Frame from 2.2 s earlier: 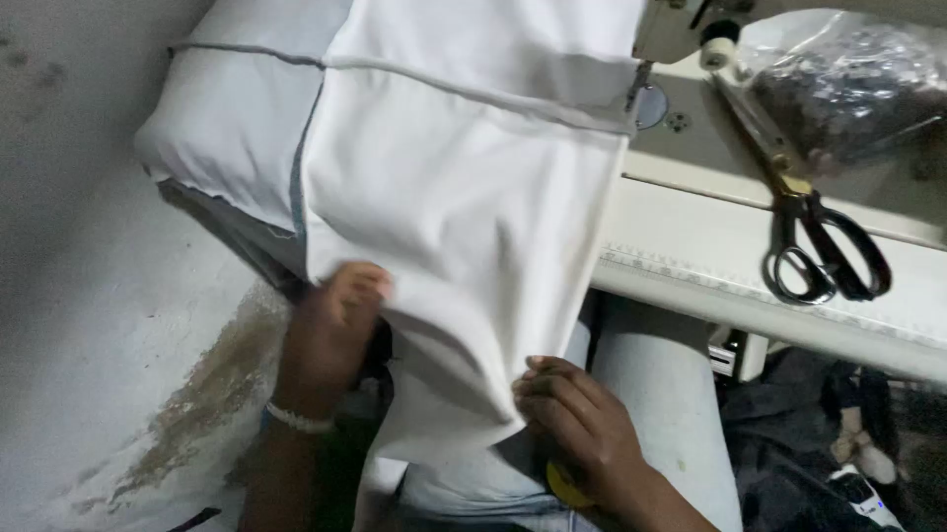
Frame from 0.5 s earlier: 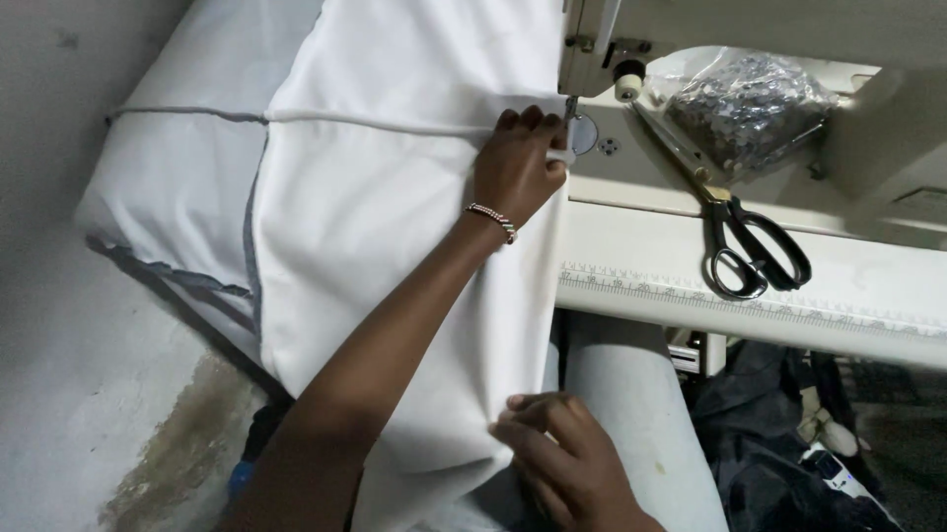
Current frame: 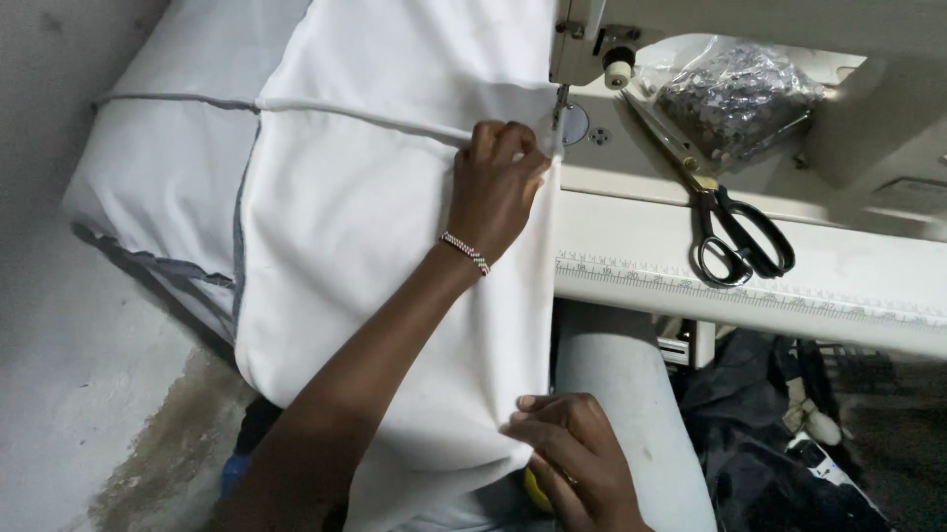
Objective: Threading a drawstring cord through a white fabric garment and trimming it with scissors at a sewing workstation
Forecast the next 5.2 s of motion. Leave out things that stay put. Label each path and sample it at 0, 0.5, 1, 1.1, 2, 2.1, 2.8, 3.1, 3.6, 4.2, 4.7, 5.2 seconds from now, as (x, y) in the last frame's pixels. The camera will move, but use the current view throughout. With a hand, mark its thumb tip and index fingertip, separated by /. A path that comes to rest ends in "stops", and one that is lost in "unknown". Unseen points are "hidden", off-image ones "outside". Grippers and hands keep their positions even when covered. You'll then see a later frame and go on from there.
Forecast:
white fabric garment: (377, 214) (379, 189) (380, 180) (381, 179) (376, 157) (380, 152) (378, 139) (379, 133) (383, 131) (382, 141) (378, 122) (362, 141)
black drawstring cord: hidden hidden hidden hidden hidden hidden (520, 387) (505, 367) (510, 377) (491, 338) (484, 316) (485, 365)
left hand: (535, 181)/(540, 171) (532, 182)/(549, 151) (533, 167)/(554, 136) (534, 165)/(554, 134) (525, 138)/(550, 119) (528, 133)/(550, 119) (529, 106)/(544, 96) (531, 85)/(540, 76) (476, 151)/(503, 126) (243, 118)/(213, 96) (277, 35)/(271, 16) (221, 167)/(208, 166)
right hand: (532, 452)/(504, 428) (526, 415)/(500, 402) (522, 398)/(502, 381) (525, 392)/(501, 380) (520, 349)/(494, 338) (522, 342)/(496, 327) (536, 303)/(513, 293) (538, 281)/(516, 269) (543, 271)/(527, 253) (542, 259)/(525, 246) (510, 239)/(485, 231) (547, 317)/(529, 308)

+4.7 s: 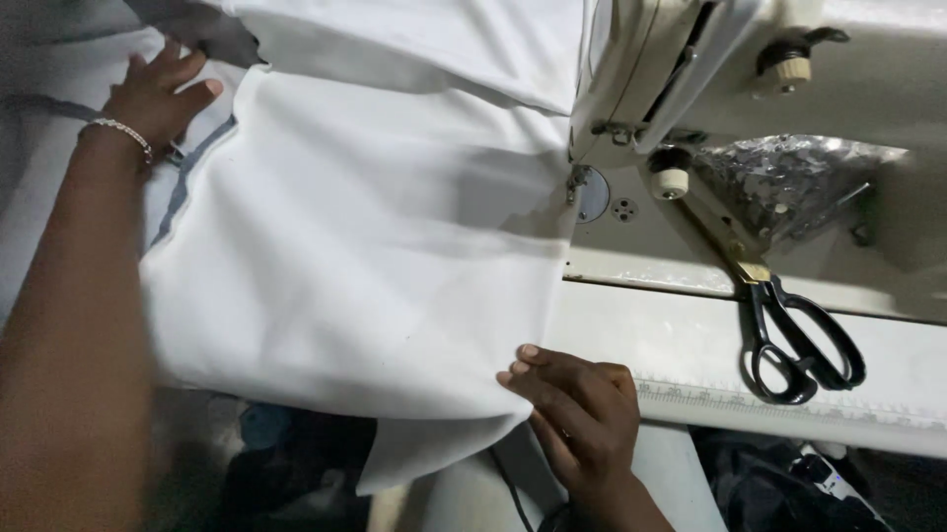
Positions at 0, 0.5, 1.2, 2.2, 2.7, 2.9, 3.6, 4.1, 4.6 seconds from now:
white fabric garment: (355, 207) (338, 224) (326, 269) (333, 283) (345, 293) (327, 316) (317, 351) (331, 260) (331, 242)
black drawstring cord: (511, 491) outside outside outside outside outside outside outside outside
left hand: (220, 86)/(211, 57) (159, 278)/(141, 286) (111, 308)/(102, 317) (127, 316)/(103, 324) (250, 387)/(222, 362) (601, 498)/(568, 455) outside (537, 194)/(568, 161) (537, 184)/(567, 157)
right hand: (537, 389)/(505, 377) (584, 474)/(560, 455) (500, 471)/(490, 423) (503, 500)/(496, 465) (530, 490)/(512, 465) (529, 513)/(552, 522) outside/(545, 508) (559, 502)/(544, 485) (558, 475)/(541, 463)

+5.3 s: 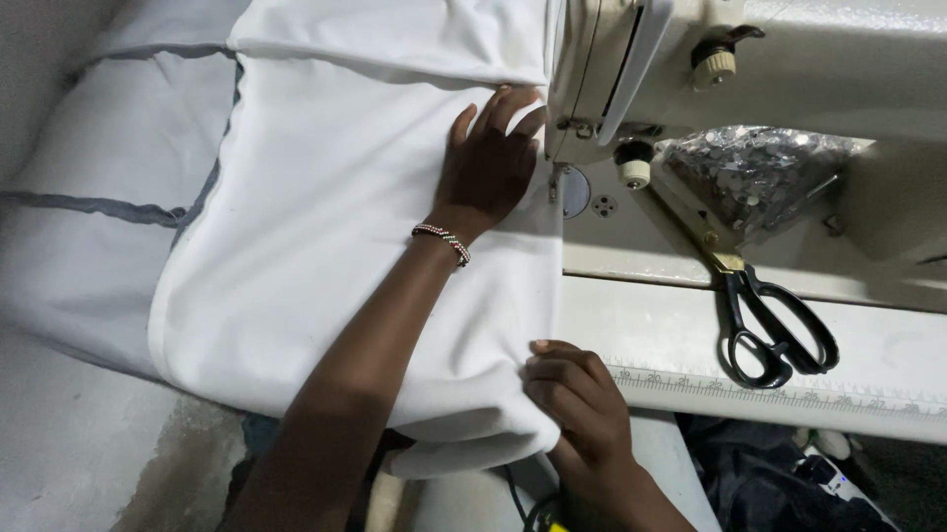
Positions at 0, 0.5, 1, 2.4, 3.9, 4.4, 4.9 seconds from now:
white fabric garment: (326, 222) (329, 205) (325, 192) (331, 166) (327, 221) (353, 247) (336, 244)
black drawstring cord: (515, 495) (515, 476) (516, 464) (518, 446) hidden hidden hidden
left hand: (529, 145)/(542, 118) (523, 123)/(546, 85) (522, 97)/(540, 62) (507, 35)/(516, 2) (153, 252)/(122, 218) (187, 83)/(175, 68) (224, 140)/(245, 136)
right hand: (542, 405)/(524, 393) (555, 372)/(534, 359) (547, 344)/(539, 319) (571, 278)/(548, 219) (432, 443)/(441, 415) unknown

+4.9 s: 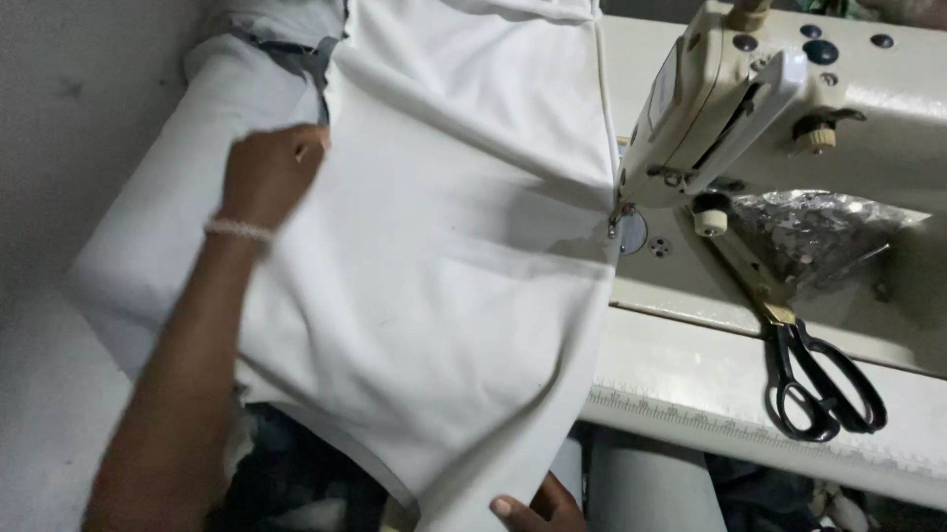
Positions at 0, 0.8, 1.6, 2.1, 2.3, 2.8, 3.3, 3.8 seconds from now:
white fabric garment: (400, 251) (369, 349) (355, 391) (362, 385) (366, 396) (374, 396) (357, 400) (373, 375)
left hand: (313, 146)/(330, 145) outside/(476, 531) outside outside outside outside/(286, 530) (37, 529)/(69, 495) (131, 517)/(161, 488)
right hand: (500, 497)/(501, 462) outside/(512, 528) outside outside outside outside outside outside

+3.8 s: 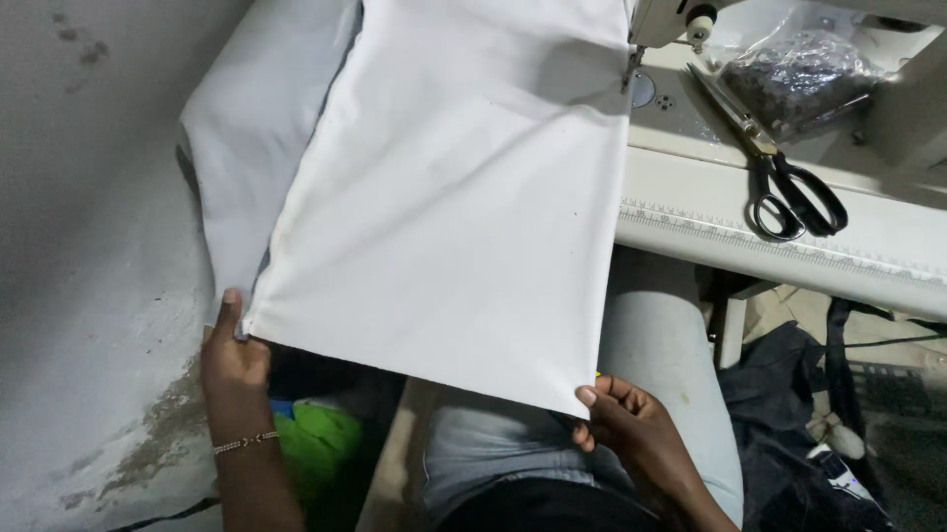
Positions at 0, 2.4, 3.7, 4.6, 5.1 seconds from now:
white fabric garment: (422, 192) (434, 196) (446, 128) (451, 69) (446, 41)
black drawstring cord: (565, 421) (589, 455) hidden (595, 271) (600, 229)
left hand: (231, 290)/(246, 290) (588, 391)/(589, 397) (612, 115)/(624, 96) (601, 53)/(628, 34) (598, 23)/(626, 1)
right hand: (582, 391)/(585, 399) (599, 393)/(586, 372) (577, 383)/(565, 376) (588, 253)/(579, 259) (591, 199)/(584, 199)

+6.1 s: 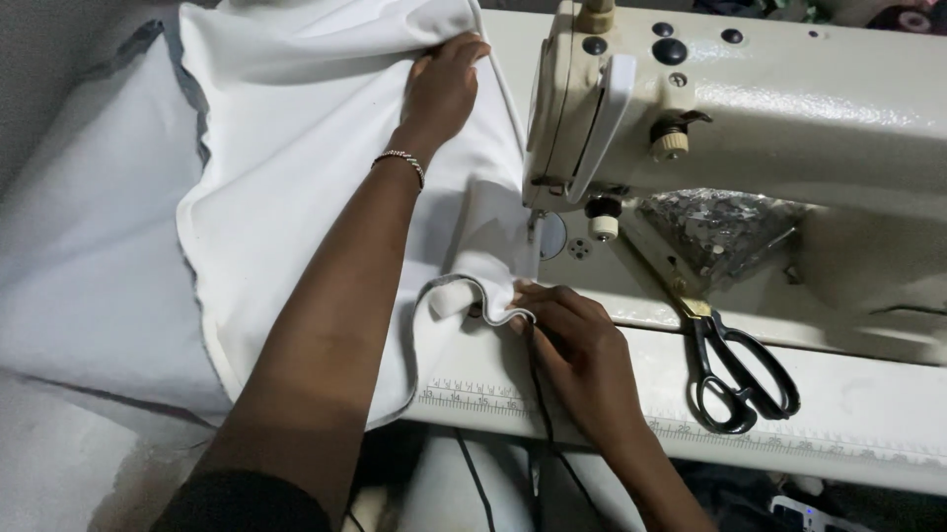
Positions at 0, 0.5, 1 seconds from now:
white fabric garment: (281, 192) (283, 215) (282, 224)
black drawstring cord: (543, 411) (554, 392) (548, 401)
left hand: (469, 73)/(488, 51) (521, 213)/(507, 164) (515, 299)/(525, 279)
right hand: (520, 324)/(509, 315) (534, 293)/(530, 278) (532, 317)/(528, 297)

